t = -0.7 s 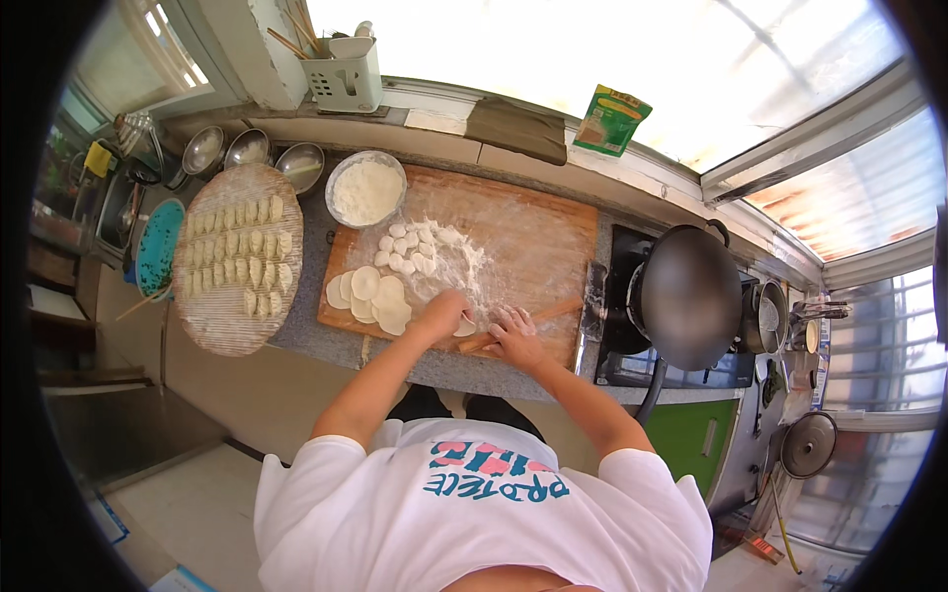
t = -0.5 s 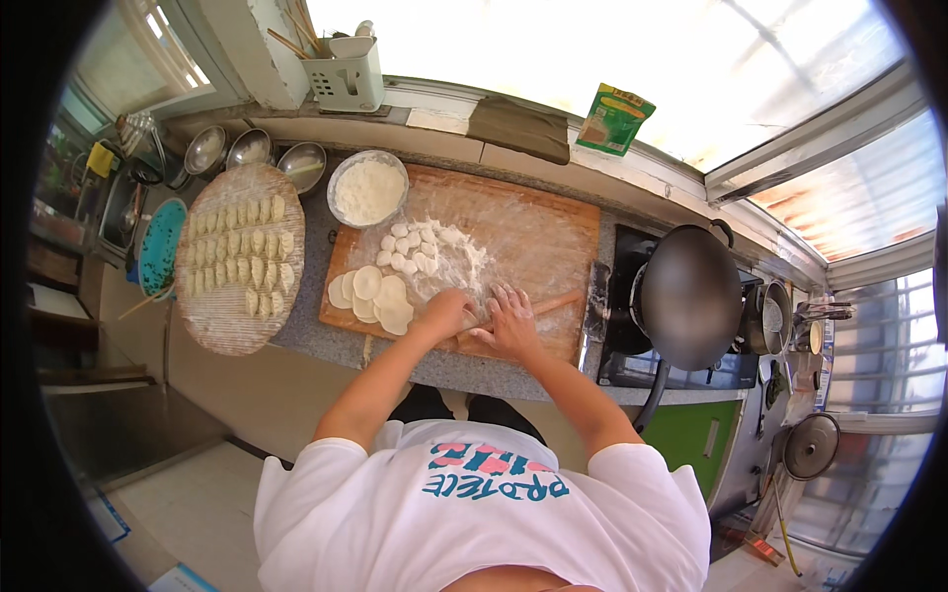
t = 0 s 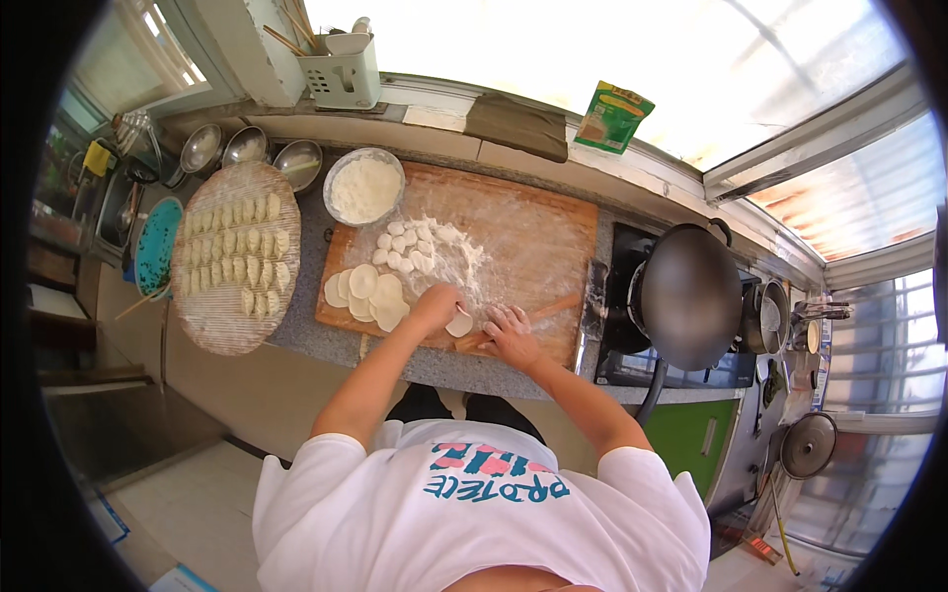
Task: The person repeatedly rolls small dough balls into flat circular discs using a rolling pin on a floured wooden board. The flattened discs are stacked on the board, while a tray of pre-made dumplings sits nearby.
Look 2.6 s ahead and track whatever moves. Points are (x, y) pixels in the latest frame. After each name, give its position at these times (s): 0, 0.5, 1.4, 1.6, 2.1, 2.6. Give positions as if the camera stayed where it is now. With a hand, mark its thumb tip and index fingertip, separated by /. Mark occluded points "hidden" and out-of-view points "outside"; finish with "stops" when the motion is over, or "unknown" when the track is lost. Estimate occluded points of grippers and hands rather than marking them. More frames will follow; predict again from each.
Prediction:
wooden rolling pin: (517, 323) (512, 311) (510, 308) (515, 317) (513, 311) (509, 300)
right hand: (480, 347)/(485, 325) (470, 340)/(477, 306) (467, 335)/(478, 303) (477, 348)/(486, 320) (474, 342)/(485, 315) (459, 307)/(477, 275)

